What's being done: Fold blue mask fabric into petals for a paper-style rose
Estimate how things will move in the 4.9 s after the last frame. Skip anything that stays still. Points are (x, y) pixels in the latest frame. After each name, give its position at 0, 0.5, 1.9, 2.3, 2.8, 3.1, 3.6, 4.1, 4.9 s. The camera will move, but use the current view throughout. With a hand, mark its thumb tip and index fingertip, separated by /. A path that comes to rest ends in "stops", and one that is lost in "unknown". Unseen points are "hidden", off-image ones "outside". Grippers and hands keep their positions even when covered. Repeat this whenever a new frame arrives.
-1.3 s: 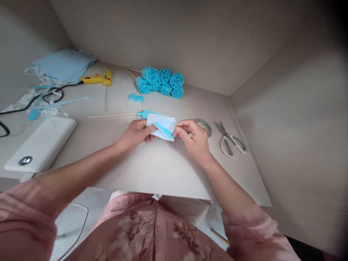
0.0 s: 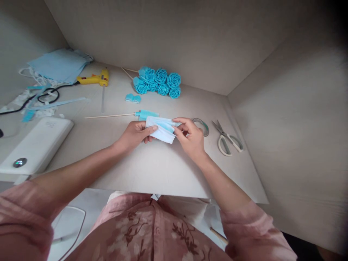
bunch of white and blue mask fabric pieces: (161, 130) (161, 130) (159, 126) (159, 126) (160, 128) (160, 130) (161, 131) (167, 166) (167, 165)
left hand: (159, 128)/(154, 135) (159, 128)/(154, 136) (159, 126)/(152, 133) (159, 126)/(153, 133) (160, 126)/(153, 134) (159, 128)/(153, 134) (157, 127)/(154, 133) (164, 164)/(161, 167) (164, 163)/(163, 167)
right hand: (173, 127)/(172, 122) (175, 129)/(174, 128) (172, 131)/(168, 136) (172, 130)/(170, 133) (173, 127)/(172, 129) (169, 137)/(168, 133) (180, 130)/(177, 129) (176, 126)/(175, 121) (175, 125)/(176, 127)

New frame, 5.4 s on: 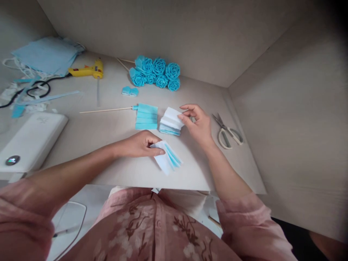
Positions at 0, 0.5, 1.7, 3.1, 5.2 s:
bunch of white and blue mask fabric pieces: (167, 157) (167, 157) (167, 149) (165, 134) (167, 159)
single blue and white mask fabric piece: (173, 117) (189, 110) (182, 119) (167, 125) (186, 126)
left hand: (164, 155)/(159, 157) (163, 154)/(157, 157) (164, 145)/(159, 149) (161, 132)/(161, 134) (164, 157)/(166, 163)
right hand: (179, 115)/(180, 109) (197, 105)/(197, 100) (190, 118)/(183, 127) (173, 127)/(171, 129) (187, 116)/(187, 117)

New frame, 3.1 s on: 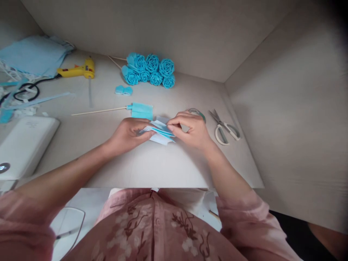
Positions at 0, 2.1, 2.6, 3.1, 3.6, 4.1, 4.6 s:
bunch of white and blue mask fabric pieces: (160, 133) (164, 159) (163, 152) (163, 144) (163, 136) (160, 129) (163, 127)
single blue and white mask fabric piece: (162, 124) (182, 124) (177, 112) (167, 121) hidden hidden hidden
left hand: (156, 132)/(157, 133) (160, 157)/(163, 162) unknown
right hand: (168, 126)/(167, 128) (183, 114)/(183, 115) (182, 110)/(184, 110) (173, 116)/(171, 113) (168, 126)/(165, 128) (164, 128)/(159, 116) (167, 123)/(164, 107)

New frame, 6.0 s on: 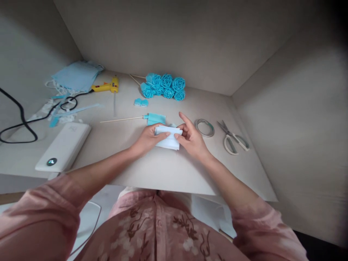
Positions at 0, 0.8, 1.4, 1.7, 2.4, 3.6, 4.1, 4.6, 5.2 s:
bunch of white and blue mask fabric pieces: (169, 137) (140, 134) stops
stack of cut mask fabric pieces: (177, 134) (177, 134) (180, 134) (184, 130) (180, 126) stops
pleated blue mask fabric square: (156, 120) (156, 120) (157, 126) (157, 126) (169, 119) (162, 122) (163, 123) (164, 123) (165, 125)
left hand: (172, 133)/(169, 132) (137, 125)/(140, 113) (150, 113)/(148, 112) (152, 115)/(151, 116) (159, 106)/(156, 111) (162, 111)/(164, 113) (161, 108)/(166, 113) (165, 122)/(163, 123) (165, 123)/(163, 125)
right hand: (173, 135)/(178, 112) (186, 125)/(184, 114) (184, 133)/(182, 130) (185, 130)/(184, 118) (172, 108)/(172, 109) (171, 121)/(170, 123) (171, 120)/(173, 115) (170, 120)/(172, 112) (172, 120)/(171, 122)

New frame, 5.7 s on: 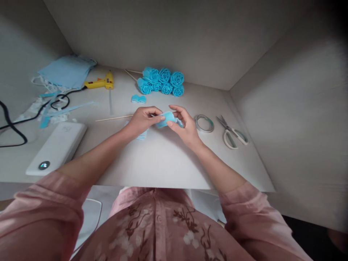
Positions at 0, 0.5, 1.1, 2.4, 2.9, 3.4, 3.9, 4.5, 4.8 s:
left hand: (167, 119)/(164, 120) (165, 116)/(162, 117) (167, 115)/(158, 118) (168, 118)/(161, 121) (167, 118)/(159, 121) (164, 112)/(159, 115) (164, 115)/(161, 117) (168, 121)/(165, 123) (167, 122)/(164, 123)
right hand: (166, 122)/(168, 109) (169, 119)/(171, 106) (171, 116)/(174, 101) (169, 119)/(170, 119) (167, 120)/(168, 118) (165, 121)/(167, 116) (168, 117)/(171, 123) (169, 118)/(169, 122) (171, 117)/(171, 120)

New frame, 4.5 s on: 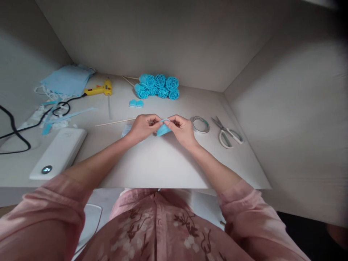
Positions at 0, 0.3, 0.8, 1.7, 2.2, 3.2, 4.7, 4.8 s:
pleated blue mask fabric square: (164, 128) (163, 126) (164, 123) (168, 122) (162, 118) (166, 123) stops
left hand: (164, 123)/(162, 126) (163, 124)/(160, 125) (162, 123)/(158, 125) (162, 122)/(160, 123) (159, 115)/(156, 116) (163, 124)/(159, 128) (164, 127)/(157, 131) (164, 126)/(156, 131)
right hand: (164, 121)/(165, 124) (167, 119)/(167, 122) (170, 118)/(170, 120) (163, 124)/(164, 115) (167, 120)/(166, 114) (169, 117)/(169, 120) stops

